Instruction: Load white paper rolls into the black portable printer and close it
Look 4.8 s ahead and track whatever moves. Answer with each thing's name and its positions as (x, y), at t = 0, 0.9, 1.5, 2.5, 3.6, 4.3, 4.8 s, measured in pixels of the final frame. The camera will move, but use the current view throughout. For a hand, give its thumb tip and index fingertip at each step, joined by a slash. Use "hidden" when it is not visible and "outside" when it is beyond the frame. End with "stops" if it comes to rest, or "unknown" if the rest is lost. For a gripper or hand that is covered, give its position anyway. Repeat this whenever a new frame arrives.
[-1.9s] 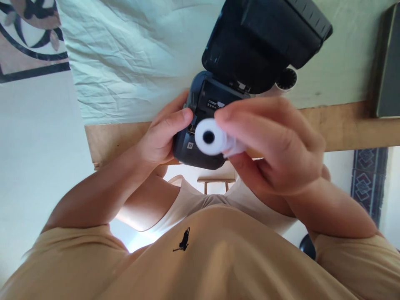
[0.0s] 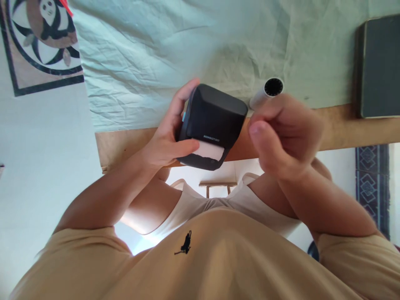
black portable printer: (212, 125) (208, 123) (207, 124) (207, 123) (207, 115) stops
thick white paper roll: (209, 149) (199, 150) (199, 149) (198, 150) (200, 145) (195, 145) (200, 135)
left hand: (201, 147)/(199, 82) (190, 123)/(203, 110) (189, 118)/(206, 110) (192, 118)/(204, 102) (172, 94)/(197, 108) (173, 95)/(198, 106) (187, 99)/(204, 107)
right hand: (251, 122)/(257, 138) (208, 136)/(250, 148) (208, 135)/(250, 147) (211, 134)/(249, 148) (218, 129)/(238, 146) (209, 146)/(237, 146) (232, 134)/(267, 155)

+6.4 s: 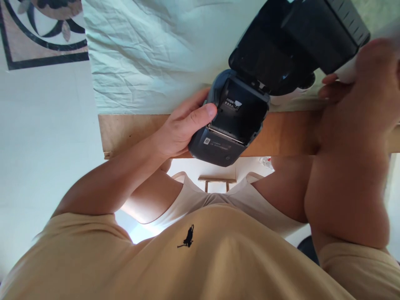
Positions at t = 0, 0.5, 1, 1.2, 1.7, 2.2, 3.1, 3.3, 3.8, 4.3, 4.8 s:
black portable printer: (236, 108) (237, 108) (238, 107) (239, 107) (237, 106) (234, 102) (235, 104) (235, 104) (233, 106) (233, 113) (231, 115)
thick white paper roll: hidden (348, 64) (354, 58) stops
thin white paper roll with wide black core: (292, 92) (292, 92) (292, 92) (294, 96) (288, 98) (314, 100) (240, 110) (237, 116) (233, 120) (228, 139) (225, 142)
left hand: (219, 94)/(232, 107) (213, 97)/(236, 107) (211, 98)/(237, 106) (208, 99)/(234, 106) (212, 95)/(229, 109) (208, 89)/(229, 105) (206, 93)/(229, 108) (208, 96)/(234, 103) (216, 141)/(225, 74) (216, 145)/(224, 72) (222, 104)/(229, 88)

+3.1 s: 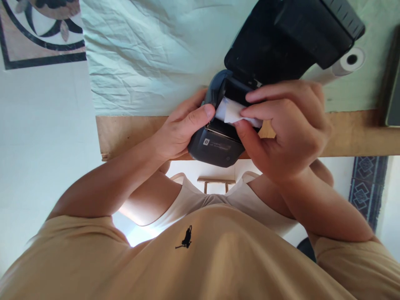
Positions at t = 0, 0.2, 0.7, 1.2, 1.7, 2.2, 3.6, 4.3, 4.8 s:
black portable printer: (233, 107) (233, 107) (231, 109) (230, 116) (229, 118) (229, 120) (228, 115) stops
thin white paper roll with wide black core: (238, 113) (235, 120) (231, 123) (226, 142) (222, 145) (222, 145) (222, 141) (222, 142) (219, 141)
left hand: (203, 96)/(227, 111) (205, 99)/(231, 106) (214, 144)/(223, 77) (214, 148)/(222, 75) (219, 107)/(227, 91) (217, 114)/(223, 103) (205, 77)/(222, 99) (196, 66)/(217, 108) (190, 59)/(230, 82)
right hand: (239, 120)/(242, 120) (234, 130)/(240, 131) (271, 137)/(265, 122) unknown

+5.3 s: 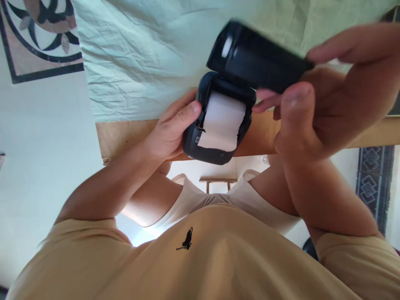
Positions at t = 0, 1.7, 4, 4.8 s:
thin white paper roll with wide black core: (223, 117) hidden (382, 42) (382, 42)
left hand: (201, 93)/(220, 101) (203, 91)/(217, 104) (198, 92)/(218, 100) (182, 91)/(218, 98)
right hand: (285, 85)/(305, 57) (339, 75)/(263, 86) (325, 80)/(360, 20) (291, 85)/(307, 63)

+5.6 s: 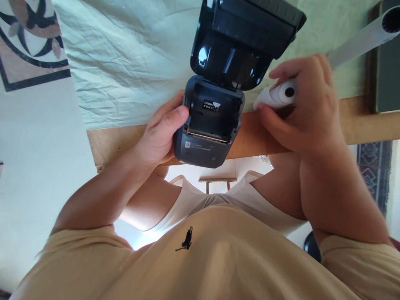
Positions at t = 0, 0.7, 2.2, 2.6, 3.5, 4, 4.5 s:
black portable printer: (214, 110) (212, 111) (208, 112) (206, 114) (209, 114) (210, 122) (210, 123)
thick white paper roll: (278, 95) (271, 95) (227, 112) (209, 108) (205, 126) (204, 147) (197, 153)
left hand: (189, 66)/(224, 88) (168, 91)/(210, 99) (188, 103)/(205, 109) (181, 103)/(205, 107) (198, 148)/(197, 81) (194, 147)/(196, 84) (207, 90)/(209, 65)
right hand: (264, 111)/(267, 79) (266, 110)/(267, 81) (232, 119)/(218, 95) (219, 117)/(218, 114) unknown

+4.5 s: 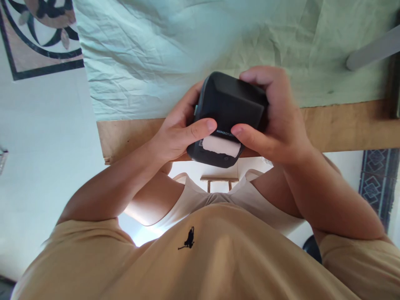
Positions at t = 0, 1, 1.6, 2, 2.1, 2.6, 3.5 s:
black portable printer: (227, 118) (223, 110) (225, 114) (227, 103) (226, 101) (226, 104) (228, 106)
thick white paper roll: (221, 146) (220, 138) (216, 142) (227, 109) (228, 108) (226, 112) (363, 53)
left hand: (233, 82)/(229, 59) (178, 79)/(220, 99) (198, 79)/(222, 97) (186, 81)/(220, 93) (182, 81)/(219, 94) (187, 87)/(222, 95) (180, 89)/(225, 97)
right hand: (232, 134)/(236, 84) (233, 134)/(235, 72) (223, 150)/(236, 82) (303, 59)/(328, 43) (311, 61)/(328, 64) (240, 103)/(236, 99) (326, 63)/(300, 71)

